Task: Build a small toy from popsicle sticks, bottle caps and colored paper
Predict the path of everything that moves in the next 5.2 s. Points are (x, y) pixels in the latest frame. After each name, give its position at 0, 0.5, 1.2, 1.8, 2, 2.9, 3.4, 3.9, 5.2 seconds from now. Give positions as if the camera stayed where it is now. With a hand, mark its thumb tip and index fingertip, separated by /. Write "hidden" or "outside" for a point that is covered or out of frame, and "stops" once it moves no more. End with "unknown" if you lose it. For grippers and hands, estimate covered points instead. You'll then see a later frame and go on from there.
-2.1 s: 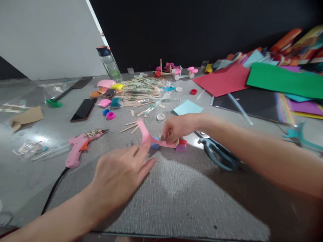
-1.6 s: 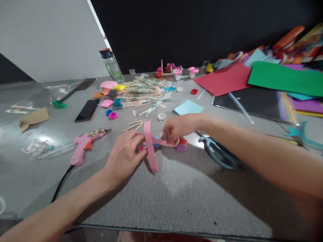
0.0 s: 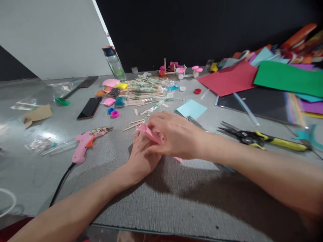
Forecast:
long pink paper strip: (152, 136) (168, 142) (170, 144) (170, 147) (170, 143) (167, 137) (169, 138) (166, 135) (166, 139)
stick toy with bottle cap wheels: (181, 150) (180, 149) (180, 151) (181, 150) (181, 151) (180, 148) (180, 148) (178, 152) (172, 159)
left hand: (163, 140)/(163, 140) (163, 142)/(164, 144) (164, 143)/(165, 144) (164, 142)/(165, 144) (164, 143)/(165, 143) (164, 143)/(165, 146) (162, 144)/(165, 147) (163, 143)/(166, 146) (164, 158)/(168, 159)
right hand: (150, 147)/(153, 134) (168, 134)/(170, 137) (168, 135)/(170, 137) (166, 136)/(167, 143) (166, 139)/(163, 132) (162, 140)/(164, 142) (163, 138)/(167, 141) (161, 140)/(163, 140) (167, 137)/(163, 139)

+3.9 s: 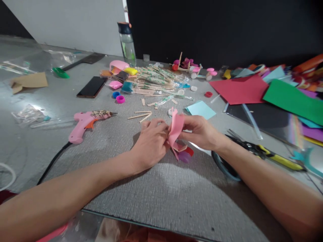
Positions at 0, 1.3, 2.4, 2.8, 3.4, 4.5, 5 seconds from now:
long pink paper strip: (175, 131) (174, 135) (174, 136) (172, 133) (170, 131) (178, 131) (165, 131)
stick toy with bottle cap wheels: (183, 150) (176, 155) (177, 159) (176, 157) (175, 156) (175, 154) (175, 152)
left hand: (168, 138)/(171, 142) (170, 154)/(171, 156) (169, 153)/(166, 159) (168, 151)/(169, 153) (168, 154)/(171, 156) (170, 148)/(171, 151) (170, 146)/(171, 150)
right hand: (171, 135)/(172, 135) (176, 133)/(172, 134) (179, 135)/(184, 139) (180, 137)/(186, 140) (179, 137)/(182, 137) (176, 142)/(176, 150) (178, 142)/(181, 150)

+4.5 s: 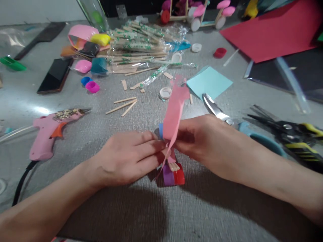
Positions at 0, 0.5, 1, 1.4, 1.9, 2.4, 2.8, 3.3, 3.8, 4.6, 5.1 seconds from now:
long pink paper strip: (173, 124) (154, 128) (154, 129) (162, 121) (158, 124) (162, 123) (159, 129) (165, 126) (171, 137) (179, 138) (173, 138)
stick toy with bottle cap wheels: (172, 160) (170, 157) (170, 156) (170, 157) (170, 155) (170, 157) (170, 157) (170, 158) (174, 172) (172, 161) (172, 160)
left hand: (161, 157)/(166, 155) (161, 155)/(165, 153) (161, 157)/(167, 153) (162, 159)/(165, 155) (162, 156)/(169, 153) (162, 155)/(165, 156) (162, 161)/(163, 160) (163, 165)/(166, 164) (163, 161)/(159, 165) stops
right hand: (172, 140)/(173, 153) (175, 141)/(179, 153) (169, 139)/(178, 150) (170, 142)/(177, 153) (171, 152)/(176, 161) (170, 152)/(179, 155) (170, 154)/(174, 164) (171, 153)/(180, 163) (172, 134)/(171, 146) (183, 131)/(178, 140) (173, 132)/(173, 140)

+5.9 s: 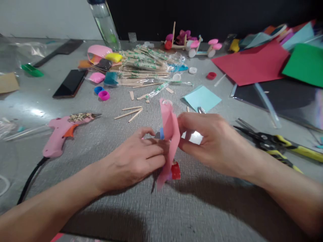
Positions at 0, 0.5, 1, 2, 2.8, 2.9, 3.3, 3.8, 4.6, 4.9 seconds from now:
long pink paper strip: (173, 138) (177, 140) (177, 138) (174, 131) (175, 134) (174, 134) (176, 148) (175, 149) (175, 139) (174, 139)
blue-handled scissors: (201, 110) (201, 110) (201, 110) (201, 110) (249, 148) (254, 152) (233, 152) (245, 158) (219, 146) (218, 145)
right hand: (178, 136)/(174, 140) (176, 137)/(173, 140) (178, 133)/(175, 137) (206, 128)/(207, 133) unknown

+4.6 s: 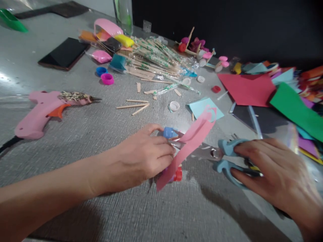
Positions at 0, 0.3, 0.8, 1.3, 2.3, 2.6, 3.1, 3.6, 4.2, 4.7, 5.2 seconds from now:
long pink paper strip: (190, 143) (189, 143) (200, 122) (173, 147) (168, 140) (164, 151) (150, 133) (127, 113) stops
stick toy with bottle cap wheels: (173, 156) (173, 156) (172, 156) (174, 156) (197, 155) (195, 173) (216, 150) (207, 198) (167, 165) (176, 155) (174, 144)
short pink paper strip: hidden hidden hidden hidden (191, 145) (185, 157) (209, 134) (194, 182) (180, 152) (196, 139) (212, 123)
blue-handled scissors: (225, 156) (224, 155) (228, 152) (218, 143) (215, 146) stops
left hand: (169, 158)/(168, 166) (170, 159)/(166, 167) (169, 161)/(170, 165) (172, 160)/(174, 162) (164, 131)/(171, 117) (168, 139)/(179, 117) (152, 116)/(158, 108) (178, 154)/(185, 138) (170, 149)/(167, 152) (164, 147)/(166, 133) (161, 153)/(161, 142)
right hand: (228, 160)/(232, 156) (230, 161)/(235, 155) (234, 157)/(237, 156) (225, 151)/(233, 157) (199, 135)/(195, 141) (190, 141)/(185, 147) (226, 113)/(219, 123) (195, 151)/(189, 158) (183, 131)/(182, 145) (206, 115)/(205, 121) (223, 106)/(220, 112)

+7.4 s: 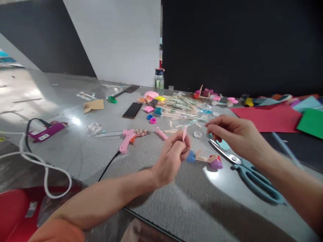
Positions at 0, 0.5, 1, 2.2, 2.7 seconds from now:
short pink paper strip: (184, 134) (125, 128) (117, 127) (175, 141) (176, 137)
pink hot glue gun: (130, 136) (129, 140) (128, 127) (273, 157) (265, 151)
left hand: (189, 145)/(186, 147) (134, 132)/(122, 140) (129, 134)/(124, 144) (187, 154)/(180, 150) (188, 150)/(184, 146)
right hand: (207, 125)/(206, 128) (169, 161)/(171, 167) (163, 174)/(163, 179) (279, 163)/(256, 167) (283, 157)/(245, 155)

